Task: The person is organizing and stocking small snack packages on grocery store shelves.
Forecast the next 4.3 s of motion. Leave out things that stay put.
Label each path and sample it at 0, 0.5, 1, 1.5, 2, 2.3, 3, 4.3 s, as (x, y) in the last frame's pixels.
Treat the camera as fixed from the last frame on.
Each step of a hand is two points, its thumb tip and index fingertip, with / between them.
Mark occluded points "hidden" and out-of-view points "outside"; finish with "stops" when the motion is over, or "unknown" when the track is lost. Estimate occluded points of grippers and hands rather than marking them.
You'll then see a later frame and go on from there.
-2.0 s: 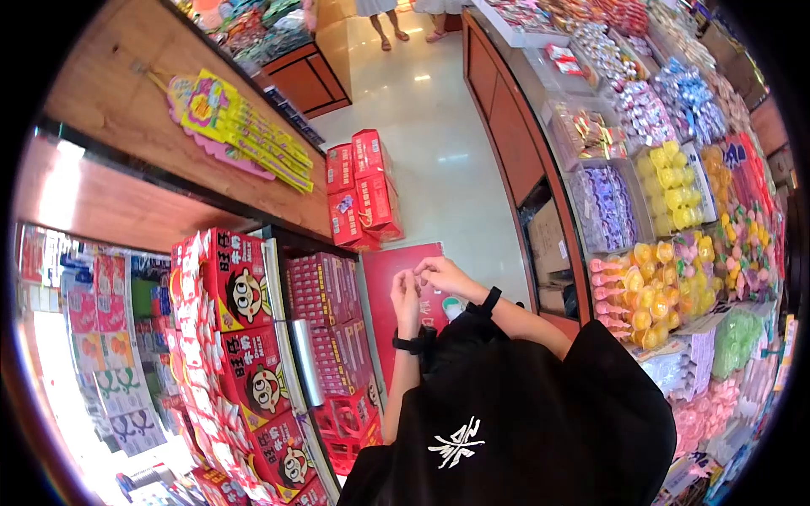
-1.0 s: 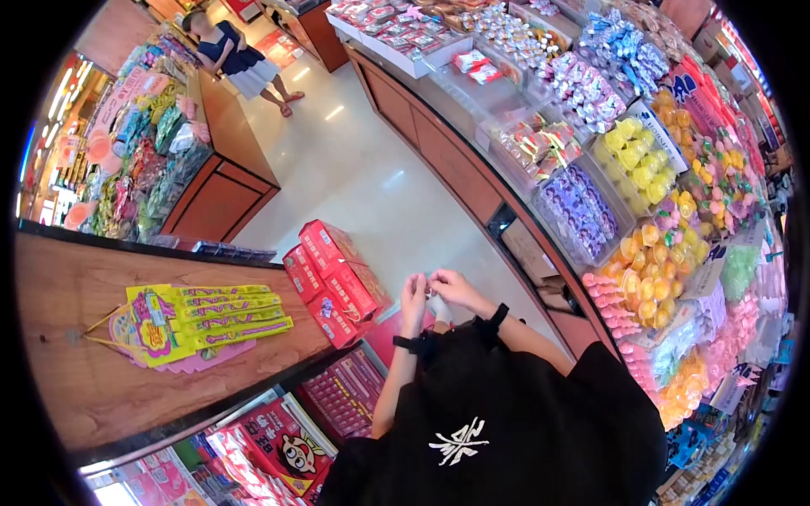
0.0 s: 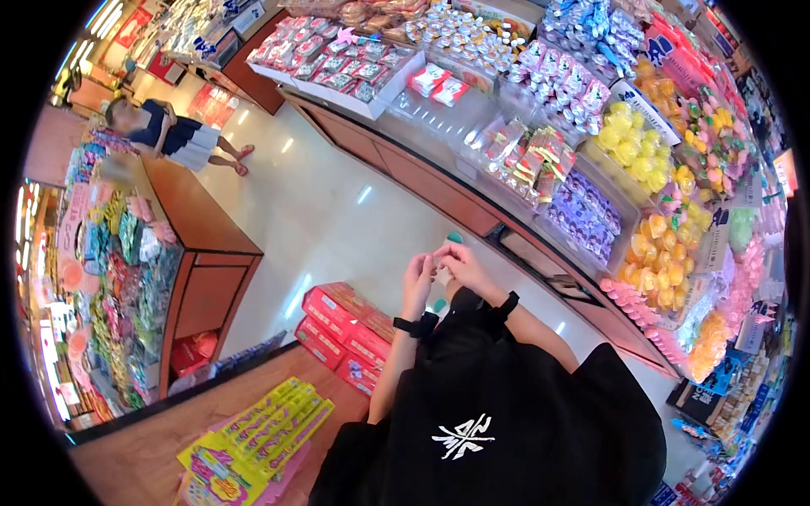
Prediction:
red and white snack packet: (448, 90) (448, 90) (448, 90) (453, 85) (457, 75) (477, 75) (535, 165) (558, 378)
left hand: (429, 254)/(434, 254) (439, 140)/(444, 144) (444, 76)/(449, 83) (447, 78)/(448, 88) (456, 68)/(456, 77) (470, 75)/(476, 80) (527, 157)/(527, 167) (562, 370)/(551, 373)
right hand: (443, 255)/(436, 254) (453, 135)/(447, 133) (463, 71)/(458, 73) (450, 85)/(453, 95) (453, 75)/(452, 83) (479, 75)/(483, 84) (524, 163)/(534, 171) (558, 385)/(559, 379)

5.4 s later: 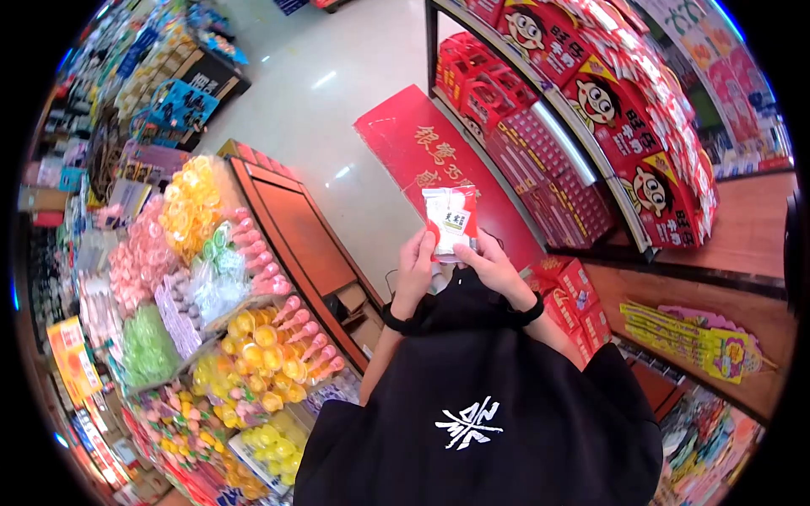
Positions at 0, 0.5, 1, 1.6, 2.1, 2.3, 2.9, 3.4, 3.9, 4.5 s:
red and white snack packet: (449, 220) (496, 149) (513, 75) (492, 45) (456, 5) outside outside outside stops
left hand: (429, 230)/(444, 227) (486, 151)/(492, 150) (530, 75)/(514, 61) (484, 40)/(496, 45) outside outside outside outside outside (477, 41)/(472, 53)
right hand: (454, 246)/(446, 225) (510, 160)/(499, 150) (523, 93)/(532, 68) (514, 48)/(515, 32) outside outside outside outside outside (476, 40)/(473, 40)

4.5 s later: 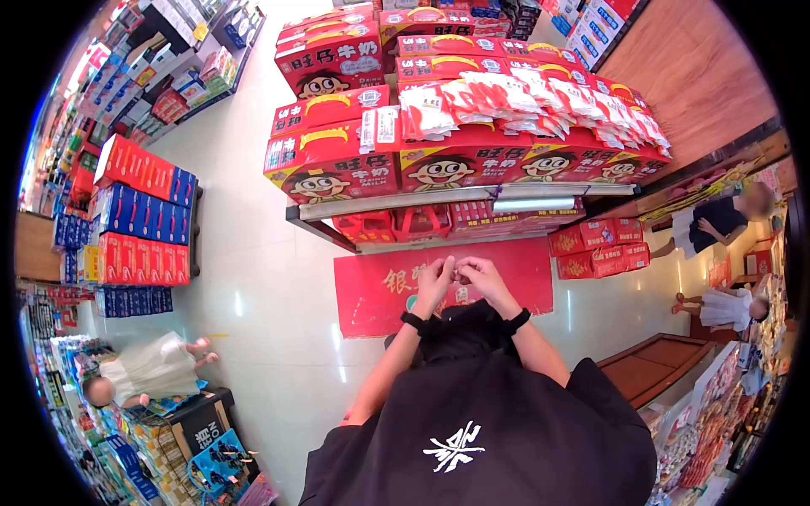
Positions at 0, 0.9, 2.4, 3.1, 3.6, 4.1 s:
left hand: (450, 255)/(453, 265) (589, 281)/(585, 290) (681, 313)/(676, 316) (689, 336)/(685, 336) (697, 345)/(692, 346) (708, 369)/(704, 370)
right hand: (460, 264)/(454, 264) (594, 292)/(587, 291) (680, 319)/(678, 315) (688, 338)/(687, 334) (698, 346)/(697, 343) (707, 368)/(706, 366)

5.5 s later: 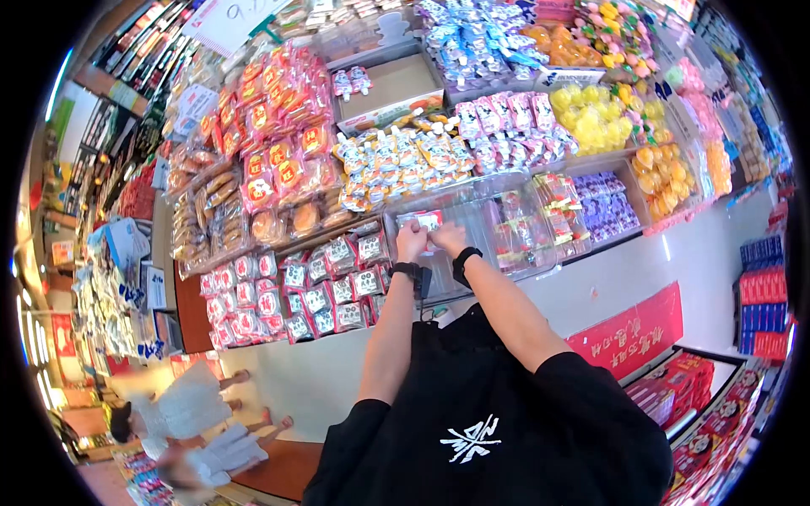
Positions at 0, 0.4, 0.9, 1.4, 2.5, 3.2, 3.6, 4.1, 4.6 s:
red and white snack packet: (423, 224) (423, 223) (425, 221) (463, 252) (644, 299) (679, 325) (698, 325) (710, 332) (720, 337)
left hand: (424, 222)/(415, 216) (427, 219)/(428, 220) (421, 213)/(426, 212) (444, 244)/(453, 245) (645, 295)/(643, 302) (681, 316)/(676, 322) (705, 317)/(697, 324) (717, 324)/(711, 329) (726, 329)/(722, 332)
right hand: (424, 231)/(445, 222) (422, 234)/(447, 219) (427, 227)/(431, 227) (469, 262)/(468, 250) (656, 304)/(646, 308) (691, 330)/(679, 332) (705, 332)/(697, 331) (716, 336)/(710, 332) (725, 339)/(718, 337)

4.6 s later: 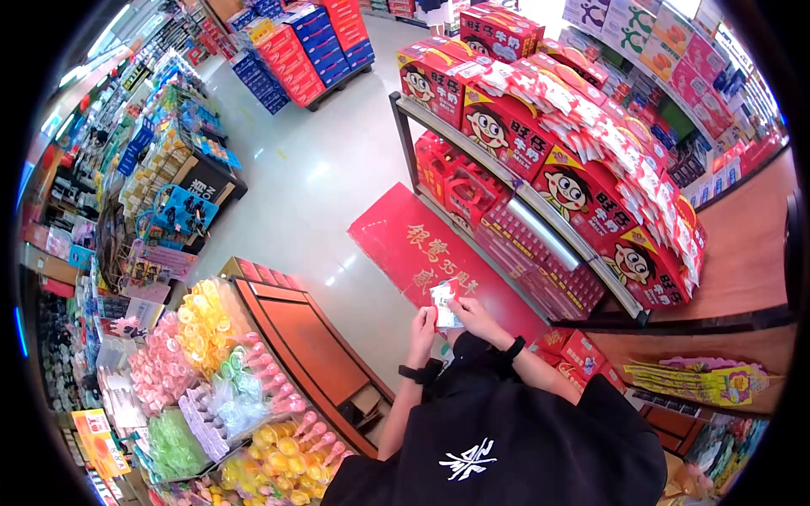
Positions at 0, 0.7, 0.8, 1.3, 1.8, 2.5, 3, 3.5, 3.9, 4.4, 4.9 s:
red and white snack packet: (447, 305) (422, 212) (424, 201) (426, 150) (434, 71) (471, 62) (477, 58) (477, 58) (477, 58) hidden hidden
left hand: (431, 304)/(440, 311) (407, 207)/(413, 217) (411, 200)/(418, 209) (413, 152)/(418, 154) (419, 67)/(425, 70) (455, 56)/(458, 57) (453, 61)/(454, 53) (454, 144)/(455, 148) (484, 191)/(484, 194) (528, 286)/(527, 288) (528, 353)/(526, 354)
right hand: (449, 299)/(448, 308) (428, 207)/(426, 214) (431, 195)/(429, 204) (432, 147)/(431, 158) (427, 74)/(427, 77) (460, 63)/(453, 71) (458, 105)/(454, 112) (446, 165)/(447, 167) (474, 197)/(474, 196) (530, 296)/(534, 292) (526, 361)/(529, 354)

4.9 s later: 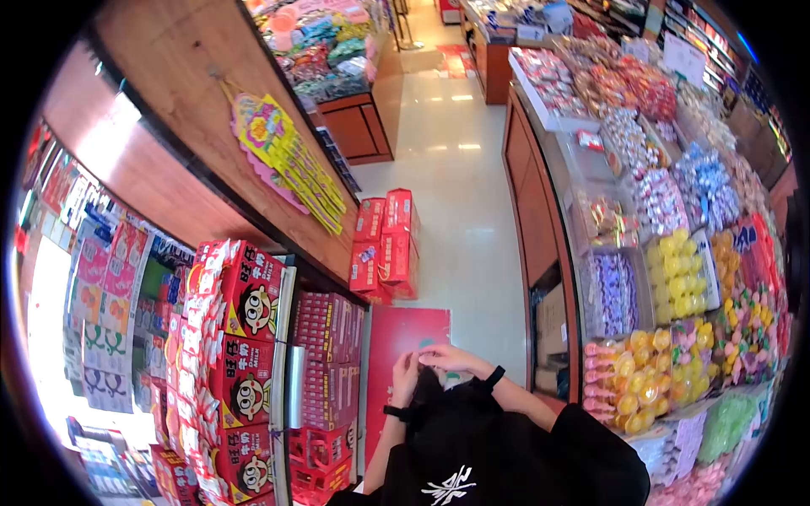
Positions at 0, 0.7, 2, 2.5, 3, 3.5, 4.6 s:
red and white snack packet: (590, 140) (590, 140) (590, 140) (590, 140) (590, 140) (592, 136) (597, 114)
left hand: (416, 352)/(418, 350) (475, 268)/(477, 268) (491, 188)/(490, 188) (538, 135)/(538, 136) (568, 110)/(570, 111) (586, 125)/(583, 132) (590, 116)/(589, 121)
right hand: (420, 357)/(415, 354) (475, 270)/(469, 267) (493, 178)/(488, 184) (543, 129)/(537, 130) (573, 105)/(568, 106) (582, 143)/(587, 157) (588, 115)/(588, 120)

